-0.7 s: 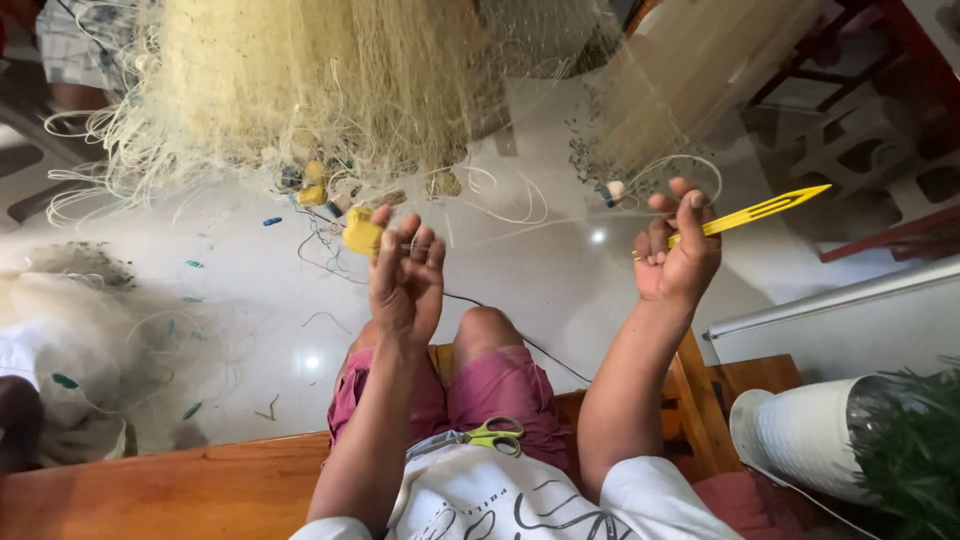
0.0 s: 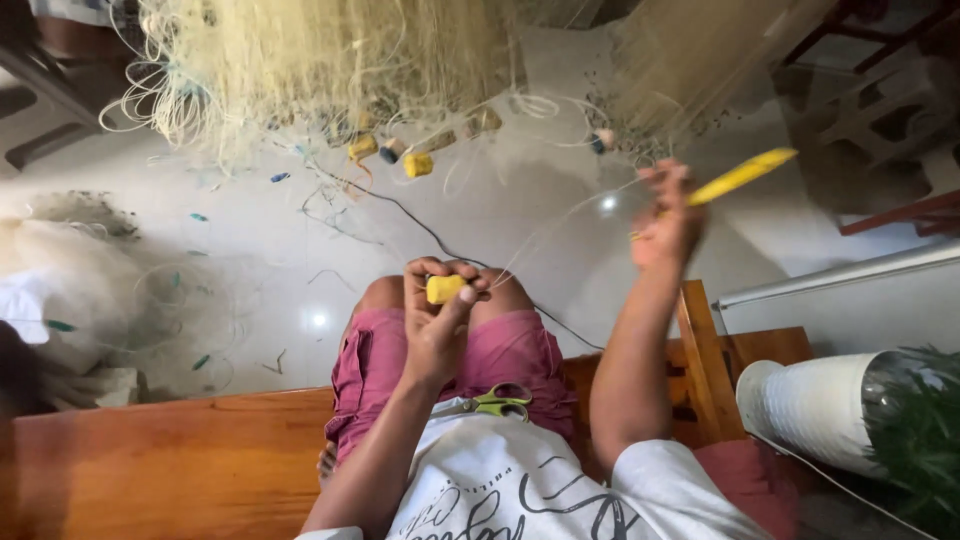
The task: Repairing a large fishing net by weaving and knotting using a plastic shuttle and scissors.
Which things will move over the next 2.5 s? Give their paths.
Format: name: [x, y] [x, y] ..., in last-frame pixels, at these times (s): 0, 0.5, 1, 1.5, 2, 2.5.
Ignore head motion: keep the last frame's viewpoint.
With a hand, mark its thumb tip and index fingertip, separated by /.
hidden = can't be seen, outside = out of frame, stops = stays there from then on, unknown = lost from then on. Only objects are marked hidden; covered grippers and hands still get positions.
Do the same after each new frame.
yellow plastic netting shuttle: [727, 181] [574, 257] [629, 270] [629, 254] hidden hidden
yellow foam net float: [444, 288] [493, 286] [541, 273] [545, 270] [587, 239] [772, 193]
thin white net line: [547, 228] [585, 208] [633, 214] [603, 211] [486, 251] [629, 218]
left hand: [471, 292]/[439, 269] [515, 291]/[500, 280] [449, 232]/[465, 227] [469, 294]/[481, 293] [597, 310]/[615, 264] [796, 308]/[852, 268]
right hand: [681, 170]/[670, 165] [520, 257]/[502, 246] [572, 259]/[556, 250] [580, 247]/[556, 250] [522, 410]/[517, 383] [521, 415]/[525, 391]

